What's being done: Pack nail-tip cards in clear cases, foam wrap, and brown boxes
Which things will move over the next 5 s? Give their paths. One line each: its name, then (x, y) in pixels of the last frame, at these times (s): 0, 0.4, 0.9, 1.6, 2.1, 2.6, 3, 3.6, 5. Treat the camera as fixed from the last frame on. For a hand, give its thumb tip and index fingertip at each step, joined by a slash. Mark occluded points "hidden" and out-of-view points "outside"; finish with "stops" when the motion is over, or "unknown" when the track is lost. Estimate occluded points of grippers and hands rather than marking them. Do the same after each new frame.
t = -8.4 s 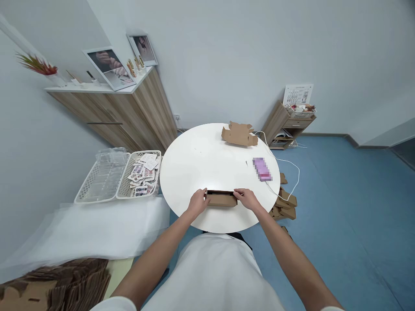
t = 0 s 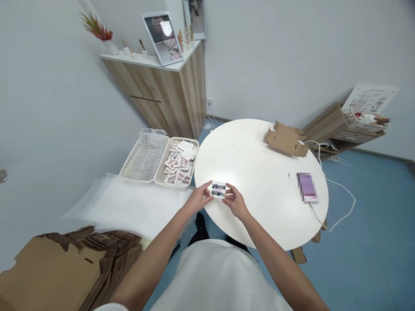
white card of dark nail tips: (219, 190) (264, 211) (284, 222) (285, 224) (267, 213) (248, 201) (222, 187) (210, 182) (208, 175)
left hand: (213, 197)/(212, 181) (258, 216)/(252, 199) (279, 227)/(274, 209) (279, 228)/(273, 214) (262, 219)/(257, 215) (244, 211)/(239, 202) (218, 195)/(216, 186) (203, 193)/(206, 182) (205, 187)/(201, 173)
right hand: (223, 200)/(226, 185) (270, 222)/(270, 205) (291, 233)/(288, 213) (293, 215)/(286, 218) (281, 226)/(275, 209) (257, 211)/(254, 199) (229, 194)/(227, 185) (214, 191)/(215, 181) (210, 181)/(217, 173)

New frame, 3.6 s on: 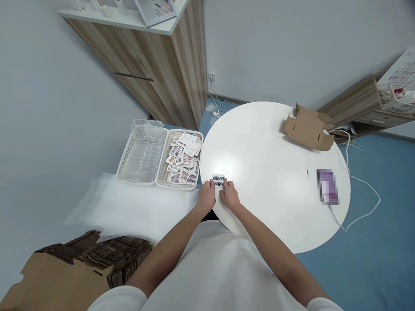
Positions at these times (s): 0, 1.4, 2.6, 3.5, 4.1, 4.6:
white card of dark nail tips: (219, 181) (216, 174) stops
clear hinged plastic case: hidden hidden hidden (137, 176) (131, 173) (129, 191)
left hand: (211, 193)/(213, 180) (213, 187)/(208, 171) (139, 222)/(135, 210) (134, 174)/(133, 169) (126, 175)/(122, 167) (122, 195)/(121, 185)
right hand: (223, 192)/(224, 179) (218, 183)/(226, 171) (161, 200)/(162, 192) (138, 179)/(139, 166) (134, 179)/(138, 164) (136, 201)/(141, 180)

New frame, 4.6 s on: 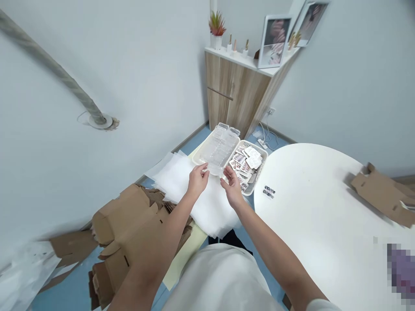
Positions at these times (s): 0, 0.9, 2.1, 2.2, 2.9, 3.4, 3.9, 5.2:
clear hinged plastic case: (215, 171) (327, 277) (386, 290) (382, 288) (381, 291) (385, 294) (388, 296) (381, 280)
left hand: (208, 172)/(208, 164) (325, 268)/(317, 261) (377, 308)/(373, 261) (371, 301)/(371, 263) (367, 299)/(367, 267) (372, 306)/(378, 272) (378, 310)/(378, 275) (366, 295)/(356, 267)
right hand: (222, 181)/(227, 167) (355, 294)/(345, 272) outside/(402, 307) (410, 309)/(398, 304) outside/(392, 295) outside/(398, 300) outside/(401, 303) outside/(391, 277)

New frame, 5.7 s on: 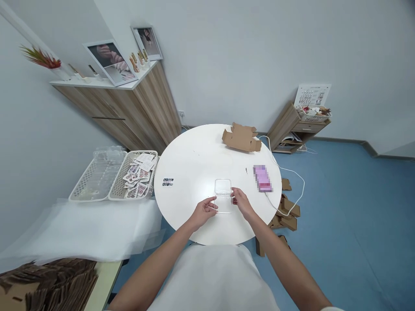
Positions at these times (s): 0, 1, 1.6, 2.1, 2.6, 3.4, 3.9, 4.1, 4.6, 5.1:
white card of dark nail tips: (168, 182) (168, 182) (168, 182) (168, 182) (168, 182) (170, 183) (169, 184) (169, 184) (181, 192) (213, 204)
left hand: (217, 213)/(217, 199) (213, 218)/(213, 207) (213, 215)/(217, 206) (209, 218)/(210, 207) (167, 202)/(168, 192) (163, 189)/(167, 178) (163, 190)/(167, 179) (164, 190)/(167, 178) (174, 200)/(178, 184) (207, 213)/(210, 197)
right hand: (235, 191)/(231, 191) (228, 214)/(228, 205) (228, 214)/(225, 205) (231, 214)/(232, 205) (195, 207)/(194, 199) (173, 189)/(176, 178) (173, 189)/(174, 179) (173, 190)/(176, 179) (184, 200)/(187, 186) (218, 213)/(219, 197)

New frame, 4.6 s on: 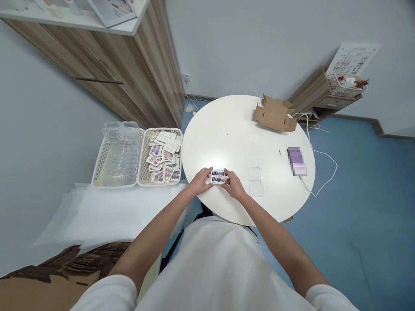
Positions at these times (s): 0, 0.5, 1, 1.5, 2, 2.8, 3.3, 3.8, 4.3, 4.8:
white card of dark nail tips: (219, 176) (255, 189) (259, 190) (256, 188) (256, 188) (263, 193) (269, 199) (262, 199) (264, 197) (265, 196)
clear hinged plastic case: (255, 181) (255, 181) (255, 181) (255, 181) (255, 181) (262, 185) (267, 191) (262, 197) (264, 196) (264, 194)
left hand: (213, 184)/(215, 168) (251, 197)/(252, 181) (254, 199)/(254, 184) (251, 196)/(251, 182) (251, 197)/(251, 181) (260, 193)/(254, 186) (263, 199)/(254, 190) (252, 197)/(251, 193) (256, 198)/(253, 190) (260, 199)/(253, 188)
right hand: (223, 184)/(223, 169) (260, 197)/(260, 181) (263, 198)/(262, 184) (260, 196)/(259, 182) (261, 197)/(260, 182) (269, 189)/(267, 185) (279, 182)/(269, 182) (276, 195)/(269, 190) (277, 197)/(269, 191) (276, 199)/(270, 193)

